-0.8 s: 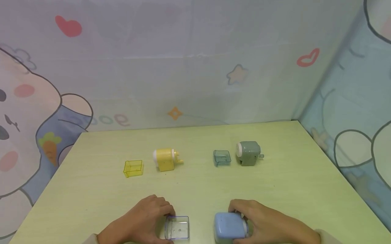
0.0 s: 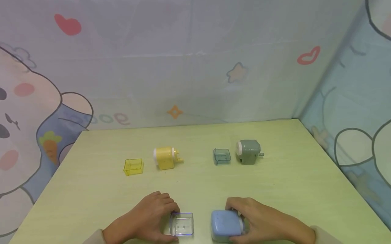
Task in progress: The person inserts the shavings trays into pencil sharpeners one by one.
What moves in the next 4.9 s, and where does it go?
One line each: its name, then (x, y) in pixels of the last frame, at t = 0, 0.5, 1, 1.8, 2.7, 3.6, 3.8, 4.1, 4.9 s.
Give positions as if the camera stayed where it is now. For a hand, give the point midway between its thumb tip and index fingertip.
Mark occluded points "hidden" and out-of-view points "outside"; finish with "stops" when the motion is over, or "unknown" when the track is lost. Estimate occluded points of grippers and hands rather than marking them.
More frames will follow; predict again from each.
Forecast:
clear bluish shavings tray: (183, 224) (184, 224) (192, 226) (196, 227) (201, 228) (203, 228) stops
left hand: (184, 219) (186, 219) (194, 219) (198, 220) (203, 221) (207, 221) (208, 221) (209, 221) (213, 221)

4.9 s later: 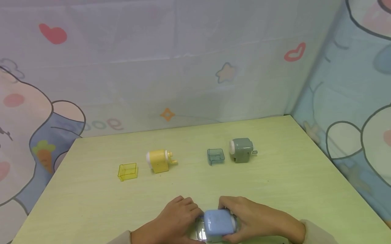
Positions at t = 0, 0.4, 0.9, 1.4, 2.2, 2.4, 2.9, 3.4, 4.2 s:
left hand: (209, 221) (210, 221) (210, 222) (213, 223) (215, 224) (216, 224) (216, 223) (214, 220) (204, 210)

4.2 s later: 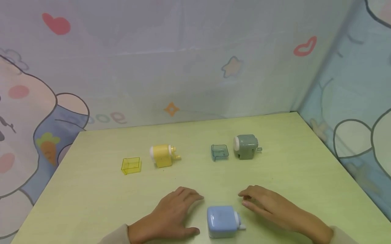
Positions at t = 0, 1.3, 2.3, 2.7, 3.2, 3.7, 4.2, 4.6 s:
left hand: (207, 206) (208, 186) (214, 176) (217, 171) (218, 169) (218, 165) (216, 158) (217, 152)
right hand: (243, 193) (253, 181) (256, 164) (258, 160) (260, 155) (262, 150) (259, 142) (254, 139)

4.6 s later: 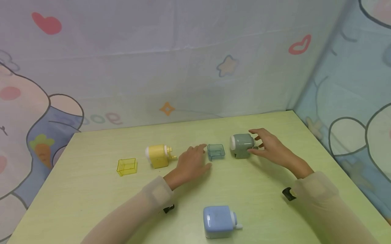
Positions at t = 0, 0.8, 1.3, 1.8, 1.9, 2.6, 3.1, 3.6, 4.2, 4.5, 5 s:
translucent green shavings tray: (216, 152) (216, 152) (216, 151) (221, 152) (222, 152) (225, 152) (227, 151) (227, 150) (228, 150) stops
left hand: (213, 152) (216, 149) (216, 149) (220, 149) (221, 150) (224, 150) (225, 149) (226, 149) (229, 148) (230, 148) (232, 147)

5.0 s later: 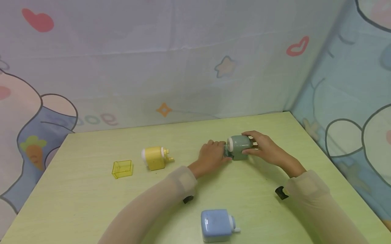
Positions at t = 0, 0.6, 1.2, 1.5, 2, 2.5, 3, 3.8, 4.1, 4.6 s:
left hand: (230, 149) (232, 149) (233, 150) (233, 150) (234, 151) (235, 151) (235, 151) (234, 152) (231, 153) (228, 157)
right hand: (244, 141) (244, 141) (245, 141) (244, 141) (245, 141) (244, 141) (244, 141) (248, 142) (254, 146) (258, 159)

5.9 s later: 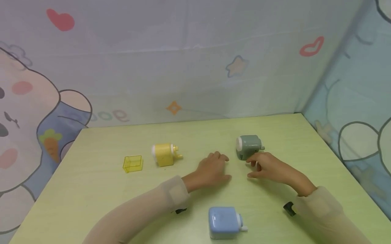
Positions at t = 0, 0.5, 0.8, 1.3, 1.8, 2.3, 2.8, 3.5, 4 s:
left hand: (231, 164) (223, 168) (216, 168) (206, 169) (195, 172) (183, 175) (173, 177) (162, 179) (153, 180)
right hand: (248, 166) (242, 166) (237, 165) (232, 163) (225, 162) (220, 161) (216, 160) (209, 156) (206, 155)

